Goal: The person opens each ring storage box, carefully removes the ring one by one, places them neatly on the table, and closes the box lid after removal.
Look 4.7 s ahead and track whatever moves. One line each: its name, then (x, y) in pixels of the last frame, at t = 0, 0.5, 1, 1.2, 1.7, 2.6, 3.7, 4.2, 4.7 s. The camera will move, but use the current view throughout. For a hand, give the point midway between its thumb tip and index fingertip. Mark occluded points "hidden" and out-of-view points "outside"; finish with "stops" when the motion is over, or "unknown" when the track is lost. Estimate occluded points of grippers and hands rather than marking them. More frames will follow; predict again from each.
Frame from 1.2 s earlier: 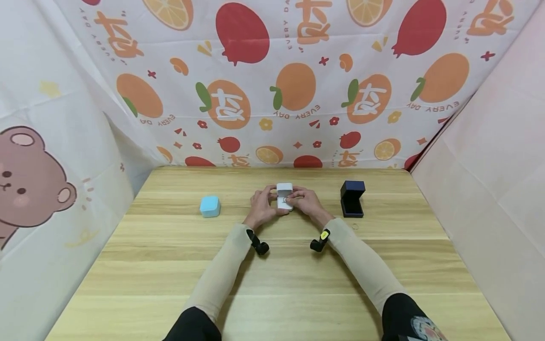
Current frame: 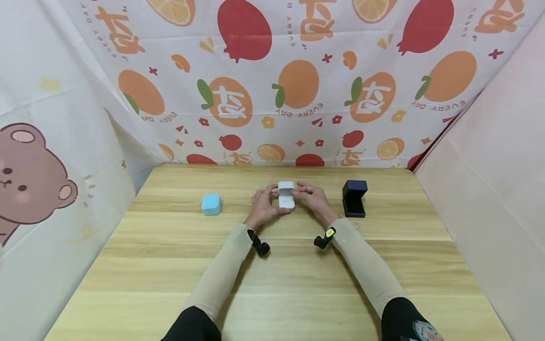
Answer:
small metal ring: hidden hidden hidden (286, 202) (288, 202) (288, 207) (287, 219) stops
right hand: (279, 193) (277, 194) (276, 195) (276, 196) (277, 197) (277, 208) (277, 219) stops

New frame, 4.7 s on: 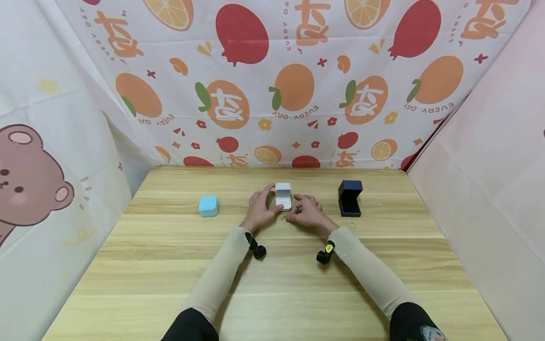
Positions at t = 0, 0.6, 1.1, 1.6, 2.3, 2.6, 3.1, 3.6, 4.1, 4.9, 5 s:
left hand: (265, 195) (265, 196) (264, 194) (263, 192) (256, 189) (251, 186) (239, 182) (215, 179) (197, 185) (187, 196) (187, 199)
right hand: (275, 219) (276, 213) (276, 210) (276, 209) (278, 203) (283, 192) (280, 180) (269, 175) (255, 175) (226, 184) (222, 186)

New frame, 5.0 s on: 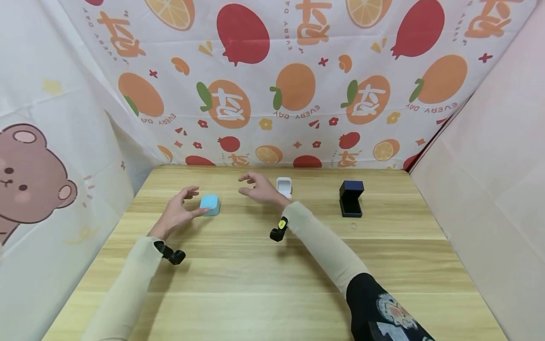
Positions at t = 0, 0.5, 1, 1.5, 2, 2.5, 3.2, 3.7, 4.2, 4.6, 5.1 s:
left hand: (188, 199) (190, 204) (191, 204) (193, 204) (193, 204) (192, 205) stops
right hand: (223, 186) (208, 196) (205, 197) (200, 199) (193, 202) (193, 204) stops

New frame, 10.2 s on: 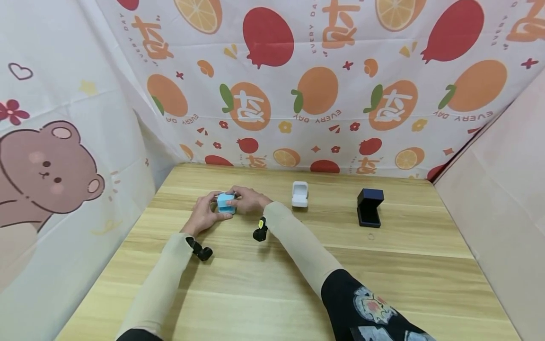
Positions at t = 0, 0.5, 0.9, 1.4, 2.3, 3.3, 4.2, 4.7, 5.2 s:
right hand: (211, 200) (211, 199) (211, 198) (211, 197) (211, 196) (212, 192) stops

